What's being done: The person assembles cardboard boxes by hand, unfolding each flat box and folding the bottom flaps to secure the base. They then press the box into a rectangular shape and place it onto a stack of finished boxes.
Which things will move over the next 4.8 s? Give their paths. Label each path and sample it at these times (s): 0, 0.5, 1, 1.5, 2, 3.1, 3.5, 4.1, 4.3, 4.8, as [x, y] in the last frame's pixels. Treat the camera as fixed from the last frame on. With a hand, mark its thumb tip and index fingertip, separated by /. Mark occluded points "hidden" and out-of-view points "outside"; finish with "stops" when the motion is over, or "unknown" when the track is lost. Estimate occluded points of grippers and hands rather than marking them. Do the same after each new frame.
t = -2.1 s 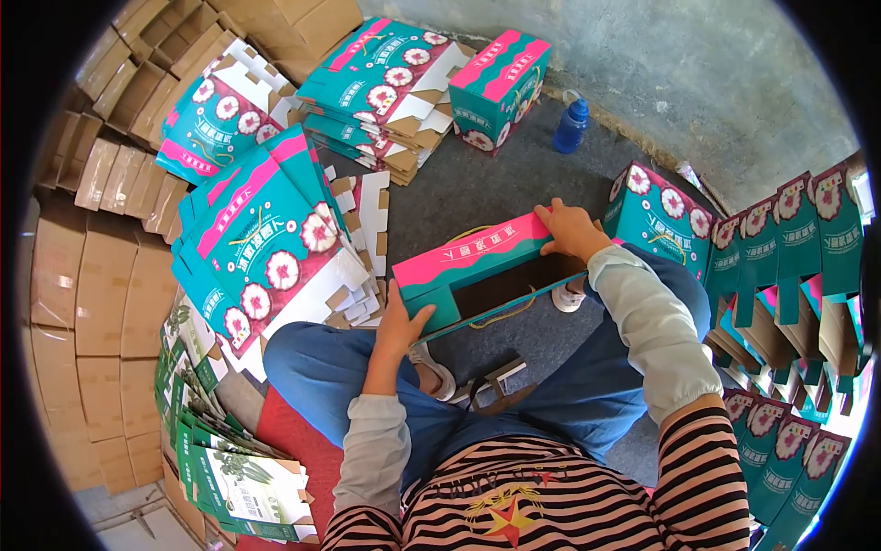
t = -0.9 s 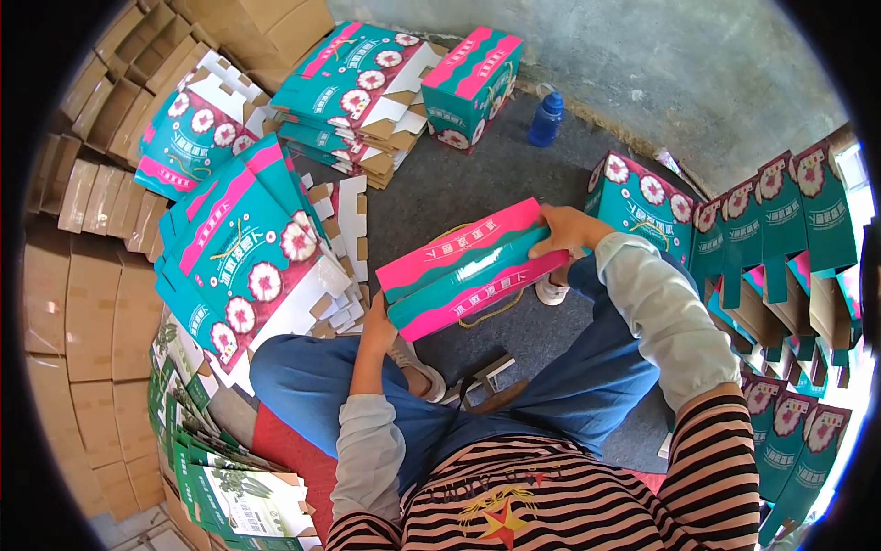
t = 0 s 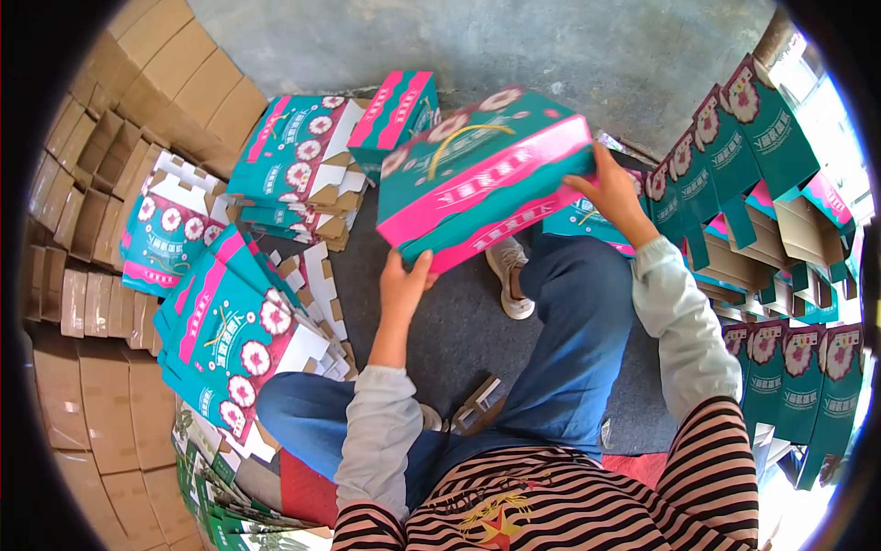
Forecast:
teal and pink cardboard box: [485, 179] [595, 198] [607, 184] stops
teal and pink cardboard box: [237, 344] [237, 344] [237, 344] [237, 344] [237, 344] [237, 344] [239, 355] [208, 346] [214, 317] [375, 242]
left hand: [428, 249]/[420, 245] [539, 231]/[537, 241] [549, 237]/[535, 229] [452, 331]/[443, 299] [385, 315]/[376, 294] [289, 418]/[297, 414] [278, 419]/[290, 413] [205, 383]/[205, 375] [196, 339]/[191, 336] [383, 262]/[387, 247]
right hand: [568, 178]/[592, 139] [635, 264]/[655, 255] [652, 268]/[667, 252] [524, 227]/[522, 224] [534, 240]/[537, 234] [461, 293]/[444, 276] [467, 296]/[454, 280] [456, 297]/[445, 279] [374, 309]/[370, 289] [384, 227]/[372, 229]

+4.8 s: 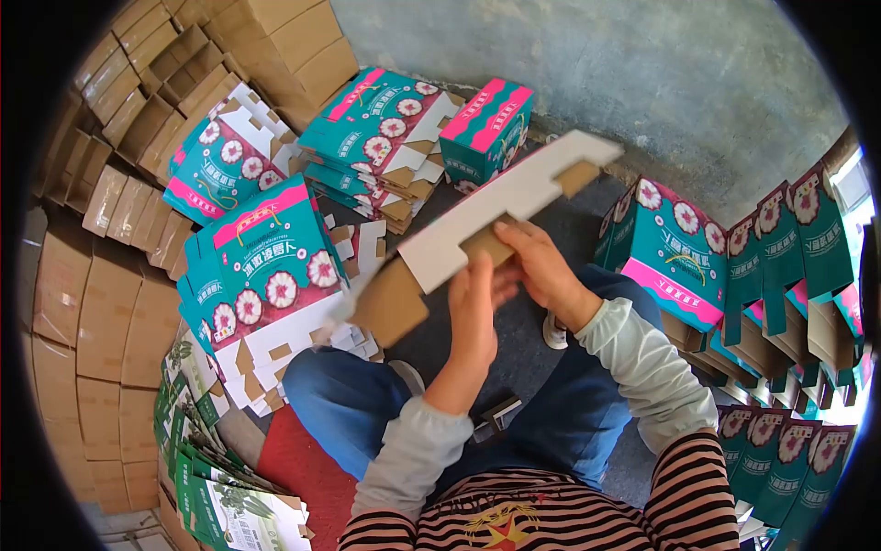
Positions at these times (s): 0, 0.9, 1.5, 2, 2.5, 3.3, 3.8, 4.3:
teal and pink cardboard box: [468, 237] [480, 312] [481, 282] [476, 283] [474, 281] [466, 286] [459, 282] [457, 286]
left hand: [492, 260]/[492, 246] [463, 338]/[446, 296] [455, 380]/[458, 336] [470, 383]/[459, 342] [476, 367]/[471, 338] [474, 383]/[475, 346] [444, 352]/[434, 323] [465, 345]/[440, 315]
right hand: [499, 227]/[480, 225] [492, 286]/[488, 279] [516, 217]/[512, 214] [509, 217]/[506, 214] [510, 220]/[507, 216] [551, 200]/[549, 194] [523, 214]/[516, 234] [523, 293]/[491, 253]

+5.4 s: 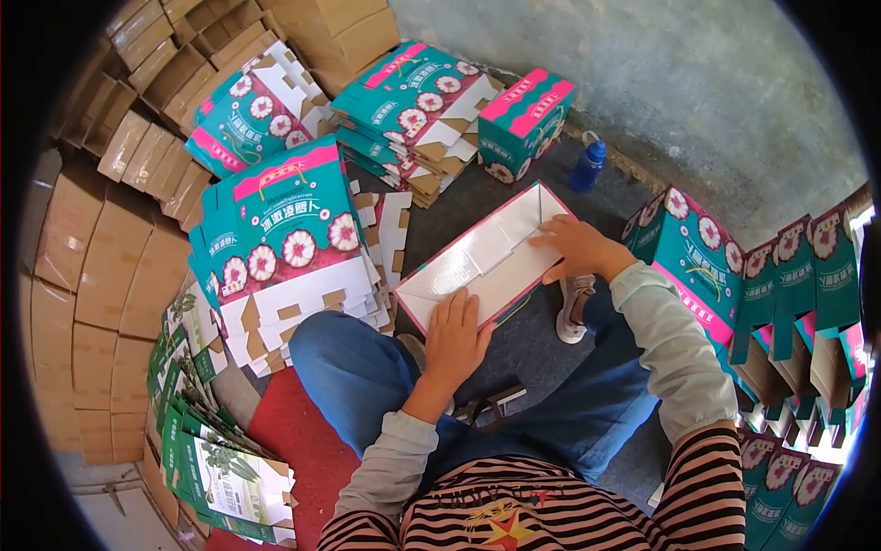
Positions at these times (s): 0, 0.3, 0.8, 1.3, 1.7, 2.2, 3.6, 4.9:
teal and pink cardboard box: [486, 262] [486, 266] [494, 281] [499, 306] [498, 231] [490, 263] stops
left hand: [489, 326]/[473, 297] [395, 297]/[377, 288] [379, 298]/[404, 303] [398, 311]/[419, 309] [400, 295]/[400, 270] [383, 309]/[391, 298] [406, 270]/[397, 258] [433, 291]/[423, 274]
right hand: [548, 275]/[533, 239] [563, 209]/[571, 197] [569, 194]/[569, 214] [567, 211]/[567, 241] [607, 186]/[586, 204] [575, 242]/[564, 234] [530, 255]/[528, 223] [539, 197]/[553, 205]

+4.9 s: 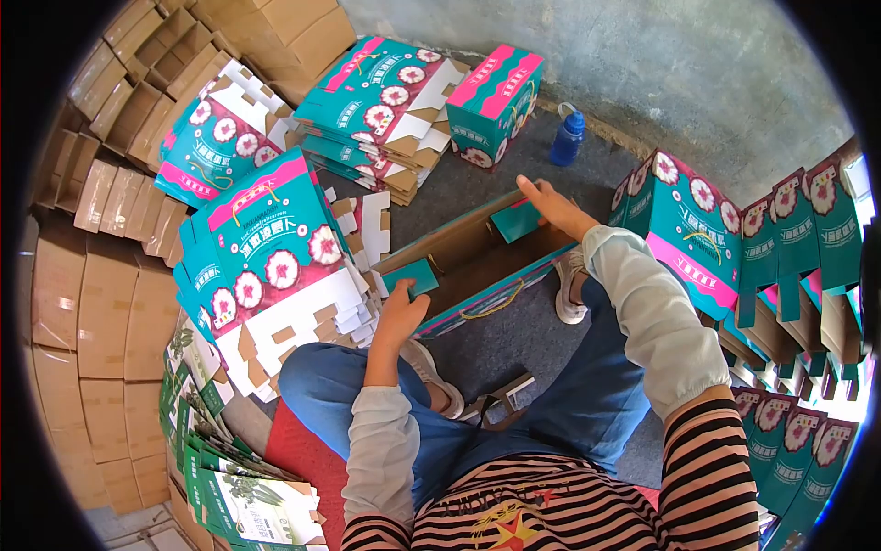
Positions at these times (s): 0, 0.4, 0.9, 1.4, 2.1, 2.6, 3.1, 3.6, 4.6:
teal and pink cardboard box: [475, 262] [478, 268] [474, 268] [473, 270] [472, 269] [472, 268] [485, 256] [671, 164] [713, 214]
left hand: [422, 297]/[410, 280] [396, 305]/[380, 296] [394, 294]/[394, 300] [427, 296]/[417, 289] [436, 307]/[425, 299] [394, 280]/[390, 297] [425, 291]/[415, 296] [606, 222]/[594, 189] [639, 244]/[635, 219]
right hand: [520, 182]/[536, 187] [530, 224]/[538, 198] [533, 243]/[530, 211] [533, 241]/[519, 205] [526, 248]/[538, 245] [535, 241]/[549, 213] [552, 227]/[570, 210] [732, 263]/[761, 254] [726, 339]/[749, 329]

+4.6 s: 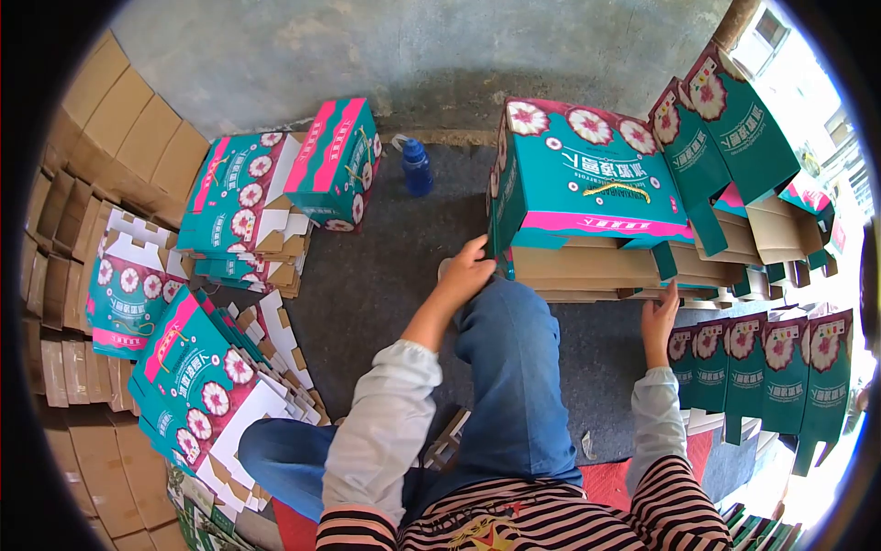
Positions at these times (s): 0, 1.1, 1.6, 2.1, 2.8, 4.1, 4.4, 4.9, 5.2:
teal and pink cardboard box: [193, 388] [193, 388] [193, 388] [193, 388] [193, 388] [167, 336] [238, 303] [336, 312] [339, 315]
left hand: [492, 264]/[483, 236] [286, 415]/[272, 412] [284, 418]/[270, 419] [281, 417]/[267, 412] [273, 453]/[275, 449] [152, 364]/[153, 349] [226, 338]/[226, 314] [311, 342]/[340, 321] [356, 389]/[296, 355]
right hand: [649, 302]/[671, 280] [536, 426]/[533, 421] [536, 423]/[534, 418] [536, 390]/[534, 385] [531, 392]/[530, 388] [370, 340]/[353, 325] [255, 328]/[265, 274] [338, 266]/[343, 268] [339, 263]/[345, 268]

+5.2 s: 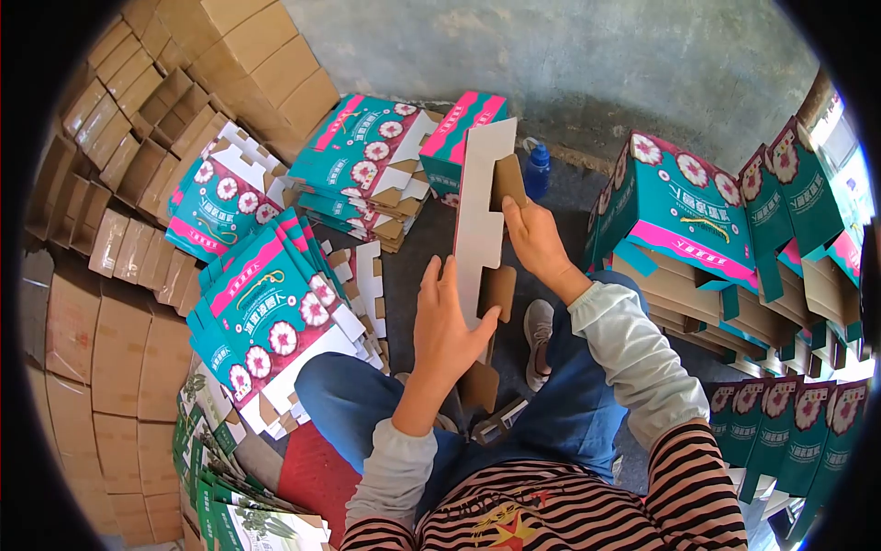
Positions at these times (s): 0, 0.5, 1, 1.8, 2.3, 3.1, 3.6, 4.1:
teal and pink cardboard box: [482, 248] [466, 272] [455, 266] [469, 285] [468, 283] [481, 286] [486, 294] [454, 290]
left hand: [487, 306]/[449, 258] [464, 255]/[448, 233] [399, 297]/[395, 256] [447, 316]/[438, 263] [454, 316]/[443, 260] [480, 351]/[456, 319] [522, 375]/[492, 340] [428, 362]/[429, 336]
right hand: [508, 199]/[505, 209] [465, 258]/[472, 211] [508, 210]/[506, 210] [487, 235]/[491, 198] [501, 391]/[498, 374] [480, 234]/[491, 205] [500, 219]/[485, 205] [524, 243]/[519, 235]

